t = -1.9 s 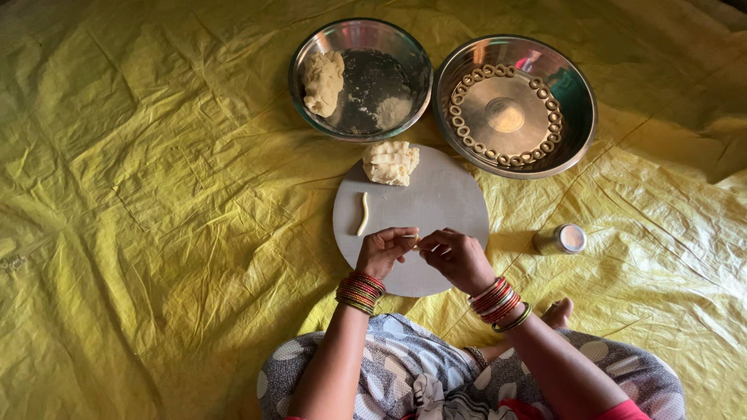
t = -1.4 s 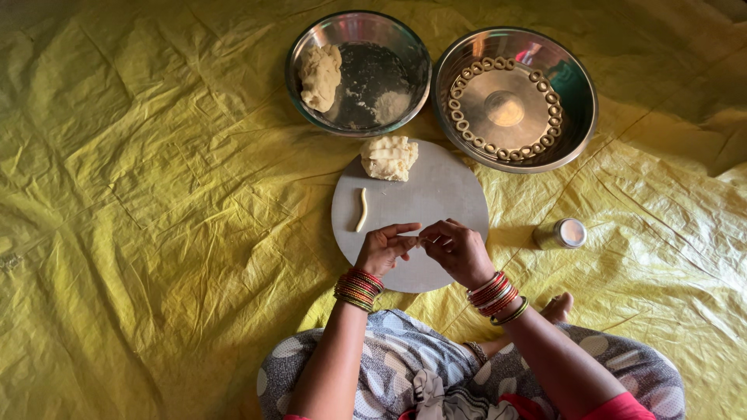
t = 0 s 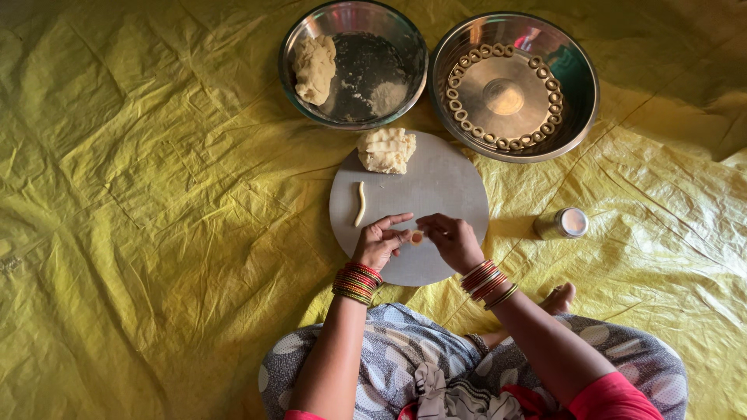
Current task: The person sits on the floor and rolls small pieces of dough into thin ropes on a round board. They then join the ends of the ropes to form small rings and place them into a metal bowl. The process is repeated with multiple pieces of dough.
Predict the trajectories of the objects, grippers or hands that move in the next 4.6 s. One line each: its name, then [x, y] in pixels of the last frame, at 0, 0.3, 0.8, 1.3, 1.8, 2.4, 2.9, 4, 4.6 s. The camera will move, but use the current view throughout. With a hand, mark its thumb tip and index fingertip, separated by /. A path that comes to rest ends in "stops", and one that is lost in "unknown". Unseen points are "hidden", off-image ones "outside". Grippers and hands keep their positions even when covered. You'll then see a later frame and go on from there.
small dough ring: [417, 237] [412, 236] [411, 235] [410, 235] [421, 226] [474, 112] stops
thin dough rope: [361, 204] [361, 204] [361, 204] [361, 204] [361, 204] [361, 204] [361, 204] [421, 246] [410, 249]
left hand: [411, 233]/[411, 218] [413, 233]/[410, 218] [403, 222]/[408, 217] [404, 225]/[401, 217] [396, 219]/[397, 219] [405, 220]/[404, 219] [403, 218]/[400, 214] [406, 258]/[408, 239] [380, 227]/[379, 215]
right hand: [428, 231]/[421, 223] [425, 232]/[414, 231] [419, 235]/[411, 231] [420, 237]/[415, 231] [433, 228]/[428, 223] [480, 109]/[480, 103] [439, 196]/[439, 197] [449, 226]/[449, 217] [403, 237]/[413, 201]

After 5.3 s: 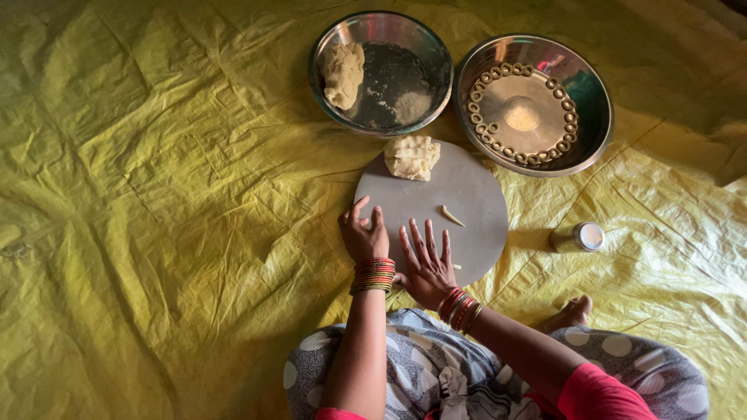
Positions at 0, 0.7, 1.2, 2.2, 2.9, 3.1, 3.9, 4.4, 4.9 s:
thin dough rope: [434, 265] [430, 256] [420, 278] [425, 270] hidden hidden hidden [432, 254] hidden
left hand: [376, 209]/[365, 198] [378, 213]/[367, 203] [389, 220]/[384, 216] [401, 233]/[400, 227] [373, 209]/[365, 201] [373, 209]/[365, 201] [382, 212]/[377, 205] [411, 253]/[415, 235] [391, 226]/[386, 217]
right hand: [387, 272]/[404, 223] [386, 239]/[407, 199] [408, 257]/[430, 218] [433, 243]/[444, 209] [382, 259]/[388, 213] [380, 248]/[394, 202] [397, 235]/[416, 191] [465, 241]/[477, 215] [399, 253]/[413, 213]

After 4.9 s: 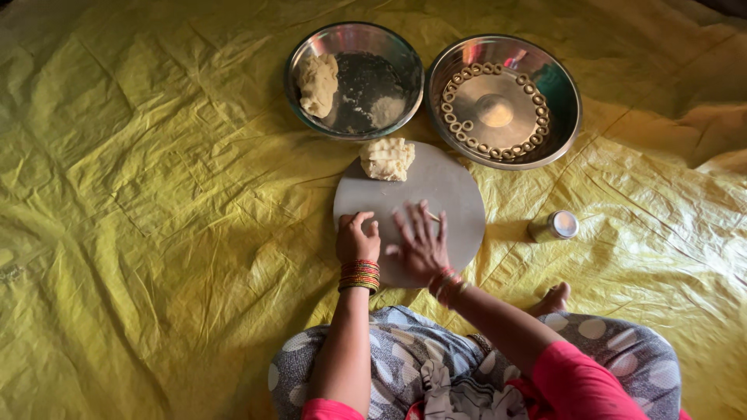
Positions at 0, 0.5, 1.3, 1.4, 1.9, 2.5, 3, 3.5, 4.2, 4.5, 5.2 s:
thin dough rope: hidden hidden [416, 248] [414, 246] [420, 246] [411, 232] [416, 236] [420, 244] [426, 236] [429, 238] hidden
left hand: [375, 224]/[370, 216] [380, 227]/[377, 217] [397, 243]/[394, 239] [397, 244]/[396, 234] [413, 243]/[412, 236] [401, 225]/[403, 221] [413, 231]/[415, 217] [406, 238]/[418, 223] [403, 237]/[405, 226] [409, 241]/[405, 227] [410, 233]/[410, 223]
right hand: [384, 250]/[395, 210] [387, 243]/[402, 201] [438, 258]/[438, 239] [429, 259]/[429, 243] [429, 257]/[427, 245] [416, 246]/[418, 236] [423, 240]/[417, 242] [422, 240]/[414, 244] [427, 234]/[422, 231] [425, 242]/[424, 233] [424, 232]/[413, 231]

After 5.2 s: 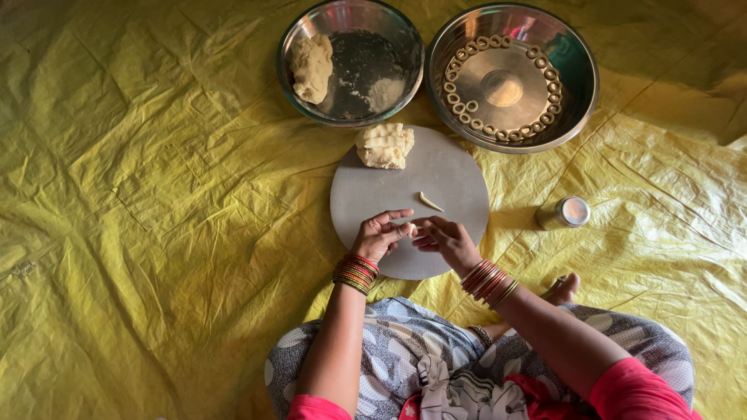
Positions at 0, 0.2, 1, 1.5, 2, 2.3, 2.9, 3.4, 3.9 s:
small dough ring: [412, 230] [410, 227] [410, 227] [411, 229] [414, 228] [452, 162] [474, 95] stops
left hand: [410, 227]/[412, 215] [411, 227]/[411, 214] [410, 231]/[407, 215] [408, 227]/[406, 215] [399, 212]/[405, 211] [404, 211]/[398, 211] [399, 208]/[400, 210] [399, 209]/[400, 211] [407, 215]/[405, 208]
right hand: [427, 224]/[416, 223] [426, 227]/[415, 229] [422, 232]/[418, 228] [422, 233]/[417, 229] [423, 232]/[419, 229] [473, 165]/[463, 159] [477, 83]/[479, 79] [486, 78]/[486, 75] [437, 234]/[438, 218]

